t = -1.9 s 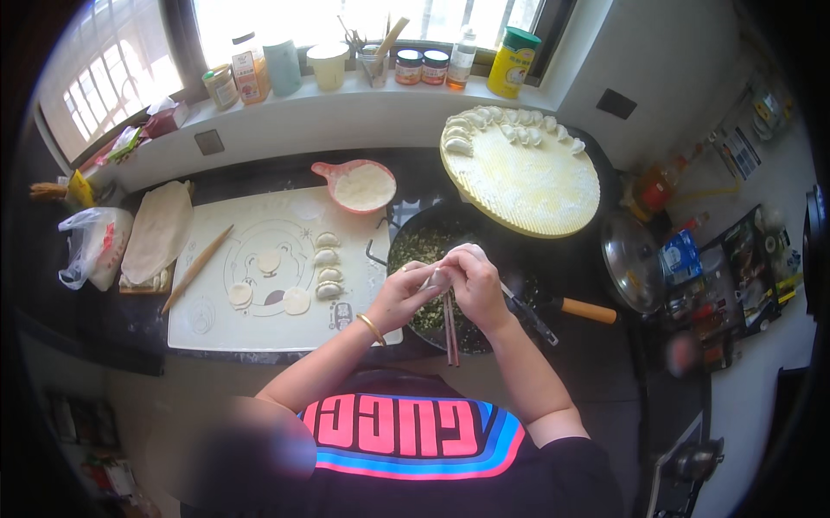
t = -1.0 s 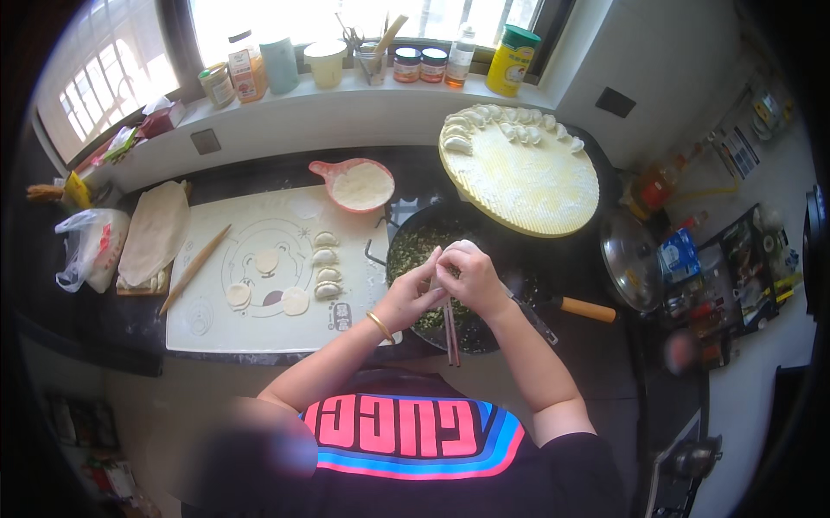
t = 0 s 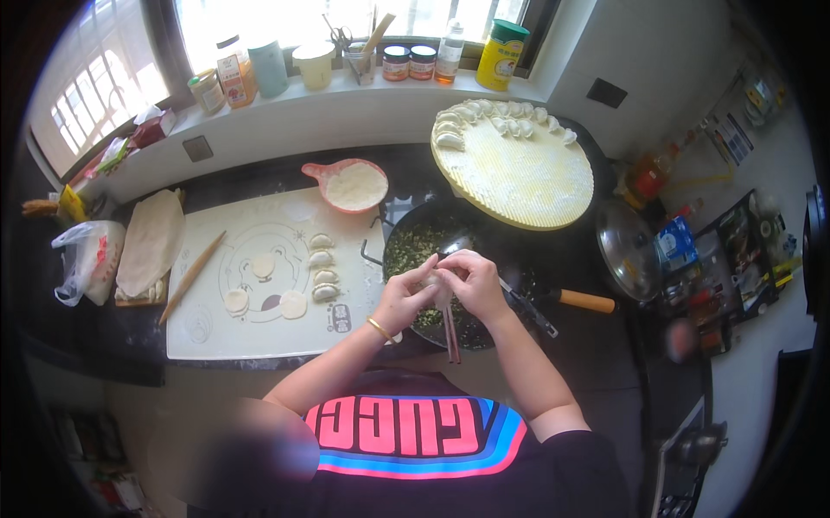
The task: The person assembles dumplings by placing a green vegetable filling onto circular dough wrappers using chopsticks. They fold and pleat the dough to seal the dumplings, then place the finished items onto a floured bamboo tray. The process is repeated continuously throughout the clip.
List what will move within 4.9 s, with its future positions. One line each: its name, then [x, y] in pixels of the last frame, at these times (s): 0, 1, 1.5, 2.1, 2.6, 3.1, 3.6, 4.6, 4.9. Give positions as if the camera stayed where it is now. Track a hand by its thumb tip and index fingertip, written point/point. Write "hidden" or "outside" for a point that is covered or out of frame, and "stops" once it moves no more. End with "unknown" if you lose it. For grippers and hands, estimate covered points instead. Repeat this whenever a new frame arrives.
pleated dumpling: [434, 278] [436, 286] [437, 289] [441, 287] [448, 287] [466, 289] [432, 304] [294, 249] [298, 245]
left hand: [437, 290]/[437, 258] [437, 295]/[435, 265] [436, 298]/[436, 271] [439, 294]/[440, 268] [445, 295]/[445, 269] [460, 295]/[463, 275] [443, 300]/[439, 296] [301, 255]/[302, 246] [316, 232]/[316, 224]
right hand: [443, 271]/[446, 270] [443, 281]/[447, 281] [441, 284]/[445, 283] [445, 281]/[448, 282] [453, 283]/[454, 282] [464, 283]/[468, 284] [457, 292]/[460, 294] [352, 301]/[361, 277] [353, 287]/[358, 265]

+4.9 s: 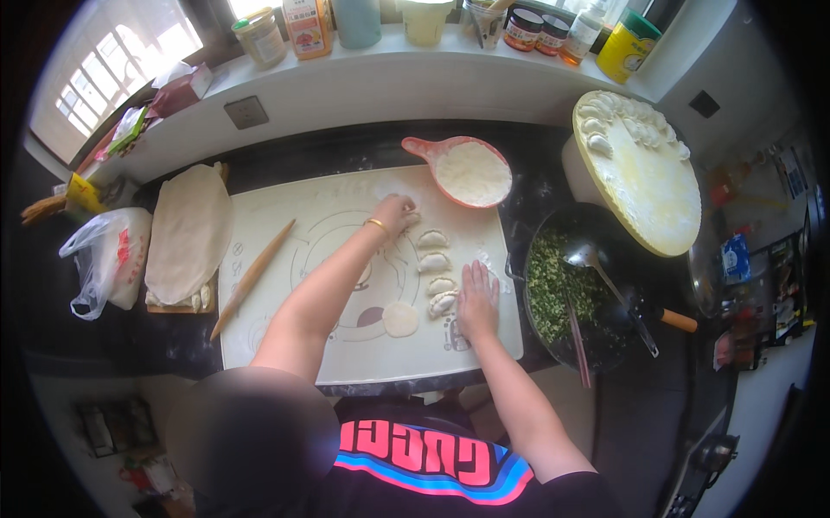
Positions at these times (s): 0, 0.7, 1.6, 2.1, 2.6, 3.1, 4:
pleated dumpling: [400, 244] [414, 227] stops
translucent white dough scraper: [390, 192] [382, 189] [398, 200] [358, 171] [332, 196] [311, 182] [355, 168]
left hand: [412, 221]/[410, 210] [396, 221]/[403, 195] [383, 209]/[393, 198] [351, 176]/[357, 171] [331, 205]/[338, 198] [308, 191]/[314, 184] [347, 172]/[351, 167]

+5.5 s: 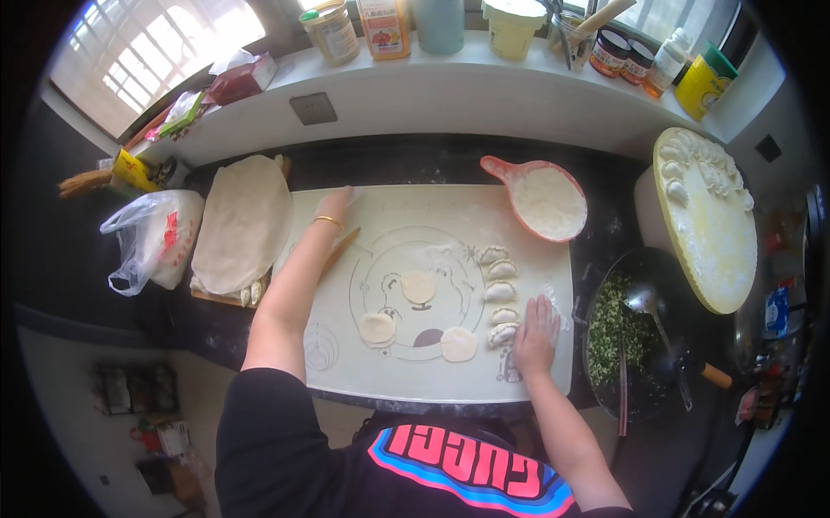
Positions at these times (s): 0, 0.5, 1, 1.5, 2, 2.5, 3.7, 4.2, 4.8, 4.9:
translucent white dough scraper: [353, 196] [413, 219] [450, 188] [486, 211] [466, 240] [439, 241] [419, 216] stops
wooden rolling pin: [315, 272] [310, 283] [312, 279] [312, 279] [312, 279] [312, 279] [295, 267] [291, 267] [334, 228] [333, 233]
left hand: [346, 204]/[347, 193] [409, 228]/[416, 218] [442, 191]/[441, 188] [474, 214]/[486, 211] [449, 231]/[459, 227] [423, 247]/[427, 242] [325, 237]/[319, 228] [298, 276]/[286, 261] [349, 229]/[336, 219] [361, 229]/[348, 218]

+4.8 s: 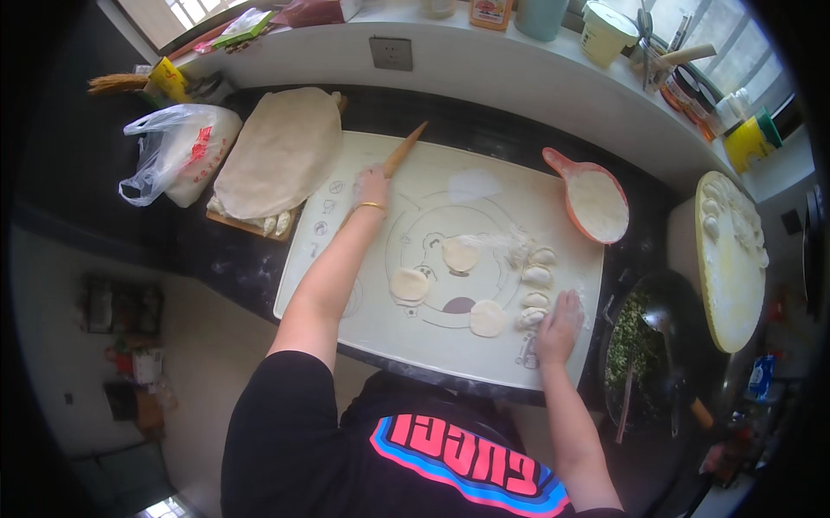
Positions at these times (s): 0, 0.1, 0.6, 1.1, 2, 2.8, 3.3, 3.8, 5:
translucent white dough scraper: [473, 184] [473, 184] [475, 184] [313, 194] [337, 165] [318, 166] [317, 168] [344, 223] [377, 217]
wooden rolling pin: [377, 177] [376, 181] [378, 184] [378, 184] [378, 184] [378, 184] [378, 184] [380, 188] [396, 154]
left hand: [393, 181]/[382, 169] [407, 184]/[397, 170] [463, 191]/[457, 175] [302, 208]/[304, 198] [327, 173]/[321, 171] [309, 179]/[308, 178] [309, 184]/[308, 183] [337, 233]/[336, 235] [362, 177]/[356, 169]

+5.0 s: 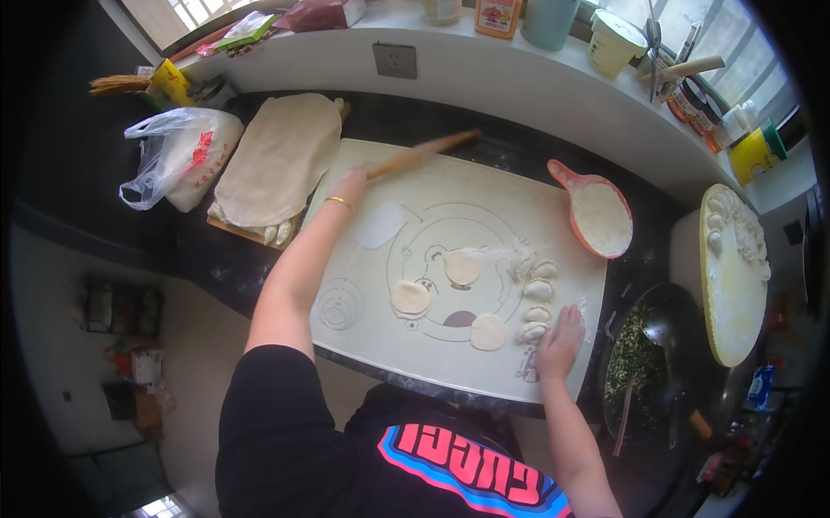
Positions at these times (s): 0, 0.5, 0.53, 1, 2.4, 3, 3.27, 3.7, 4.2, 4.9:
translucent white dough scraper: [379, 225] [390, 221] [392, 221] [371, 169] [299, 226] [322, 242] [285, 263] [330, 259] [285, 289] [338, 300]
wooden rolling pin: [399, 162] [346, 169] stops
left hand: [364, 185]/[358, 177] [383, 240]/[383, 212] [383, 238]/[384, 212] [371, 172]/[369, 169] [293, 233]/[293, 229] [316, 249]/[316, 248] [278, 268]/[276, 267] [326, 267]/[326, 262] [279, 295]/[279, 294] [325, 296]/[326, 295]

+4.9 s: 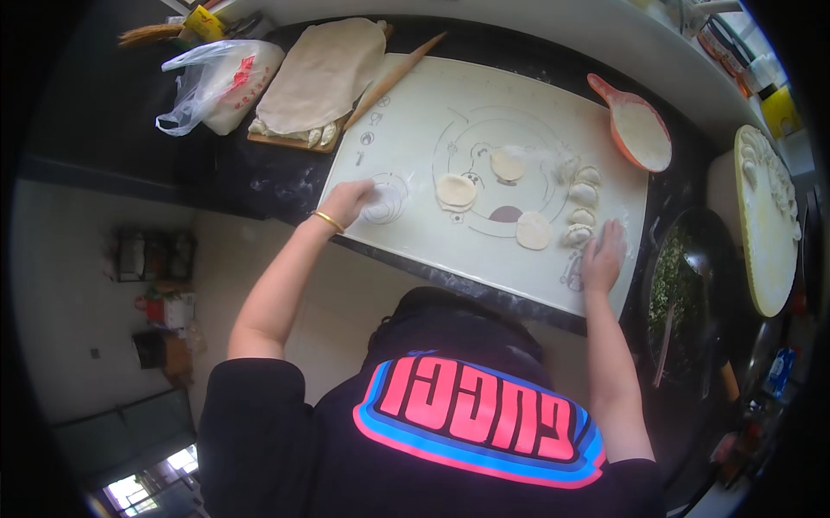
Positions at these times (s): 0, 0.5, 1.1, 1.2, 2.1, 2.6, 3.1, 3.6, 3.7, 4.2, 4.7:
translucent white dough scraper: [380, 203] [389, 243] [392, 247] [395, 247] [414, 249] [415, 250] [419, 254] [433, 236] [449, 256] [488, 282] [487, 276]
left hand: [368, 192]/[370, 192] [372, 242]/[381, 239] [377, 244]/[384, 244] [380, 243]/[388, 243] [406, 246]/[405, 245] [406, 247]/[407, 246] [410, 249]/[411, 248] [416, 229]/[423, 228] [436, 251]/[439, 249] [475, 278]/[478, 278] [470, 272]/[475, 272]

